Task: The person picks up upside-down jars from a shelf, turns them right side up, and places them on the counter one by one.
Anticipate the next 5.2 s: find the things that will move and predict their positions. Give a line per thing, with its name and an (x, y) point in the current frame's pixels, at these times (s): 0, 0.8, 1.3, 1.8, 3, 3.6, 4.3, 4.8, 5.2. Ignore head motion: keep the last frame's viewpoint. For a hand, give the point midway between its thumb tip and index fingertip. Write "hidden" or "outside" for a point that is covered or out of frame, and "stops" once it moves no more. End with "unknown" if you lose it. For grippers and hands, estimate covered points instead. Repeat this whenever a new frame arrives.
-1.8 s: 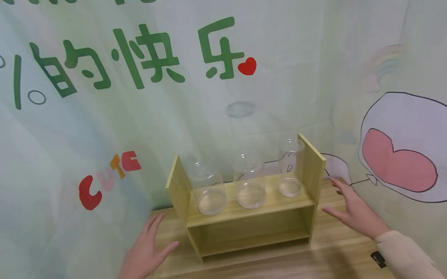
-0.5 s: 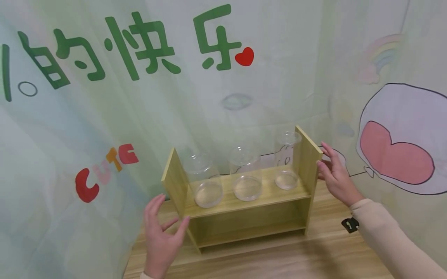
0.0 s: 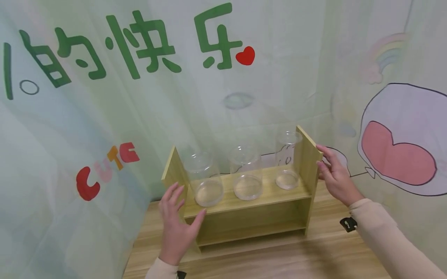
clear plastic jar with lid: (205, 179) (205, 179) (207, 180) (206, 179) (206, 180) (206, 185) (217, 200) (228, 213) (232, 218)
left hand: (187, 198) (201, 178) (204, 172) (203, 169) (198, 173) (197, 178) (197, 192) (204, 203) (205, 207)
right hand: (307, 154) (306, 155) (307, 155) (308, 154) (307, 154) (308, 154) (307, 154) (308, 157) (316, 167)

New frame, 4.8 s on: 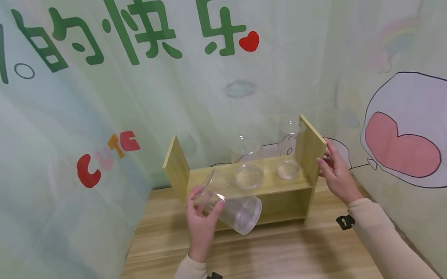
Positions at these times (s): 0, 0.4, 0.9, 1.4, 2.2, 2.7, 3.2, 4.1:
clear plastic jar with lid: (229, 203) (233, 208) (235, 212) (232, 213) (240, 217) (245, 220) (257, 226) (266, 228)
left hand: (205, 193) (206, 198) (209, 203) (206, 205) (212, 211) (217, 213) (228, 219) (239, 221)
right hand: (311, 148) (319, 158) (326, 180) (319, 191) (305, 210) (295, 218) (282, 221) (285, 224)

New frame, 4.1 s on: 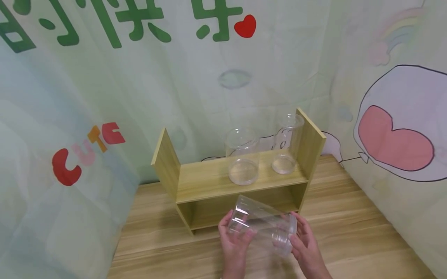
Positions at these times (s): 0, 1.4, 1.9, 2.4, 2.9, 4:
clear plastic jar with lid: (263, 226) (276, 223) (279, 223) (282, 223) (281, 227) (294, 233)
left hand: (234, 219) (213, 210) (191, 201) (166, 189) (155, 175) (152, 165)
right hand: (281, 221) (293, 213) (296, 214) (298, 213) (296, 217) (289, 223)

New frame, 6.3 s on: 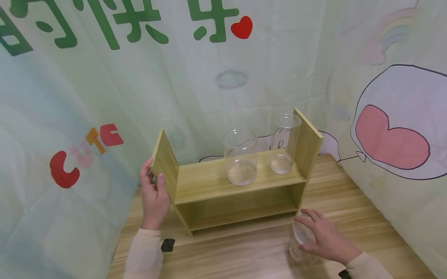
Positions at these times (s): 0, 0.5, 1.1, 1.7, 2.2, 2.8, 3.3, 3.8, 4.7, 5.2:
clear plastic jar with lid: (240, 157) (240, 157) (240, 157) (240, 157) (240, 157) (240, 157) (240, 157) (240, 158) (243, 162) (246, 166)
right hand: (286, 230) (281, 209) (266, 188) (252, 170) (240, 159) (229, 151) (225, 151) (226, 152) (236, 153) (243, 155)

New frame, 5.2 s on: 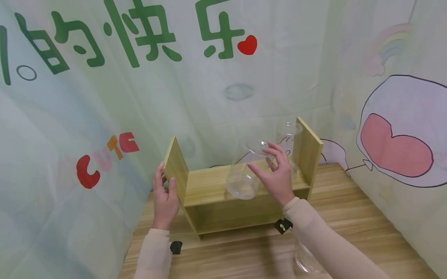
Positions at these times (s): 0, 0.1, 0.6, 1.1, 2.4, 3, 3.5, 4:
clear plastic jar with lid: (250, 170) (250, 171) (254, 176) (254, 181) (247, 193) (245, 194) (241, 203) (242, 213)
left hand: (163, 170) (163, 170) (162, 180) (179, 198) (217, 203) (214, 204) (210, 210) (211, 214)
right hand: (247, 158) (248, 158) (256, 163) (264, 168) (260, 181) (260, 180) (264, 178) (274, 168)

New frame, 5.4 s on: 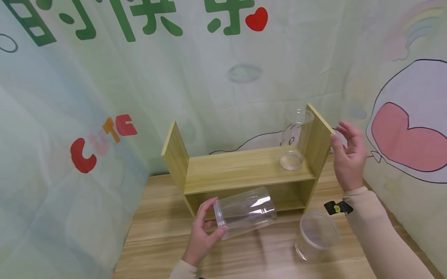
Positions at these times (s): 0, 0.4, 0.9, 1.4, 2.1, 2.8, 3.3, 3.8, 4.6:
clear plastic jar with lid: (245, 213) (246, 215) (248, 220) (247, 227) (253, 233) (251, 239) (243, 237) (237, 235) (236, 234)
left hand: (213, 211) (216, 212) (221, 214) (228, 220) (244, 223) (251, 230) (246, 228) (240, 229) (240, 227)

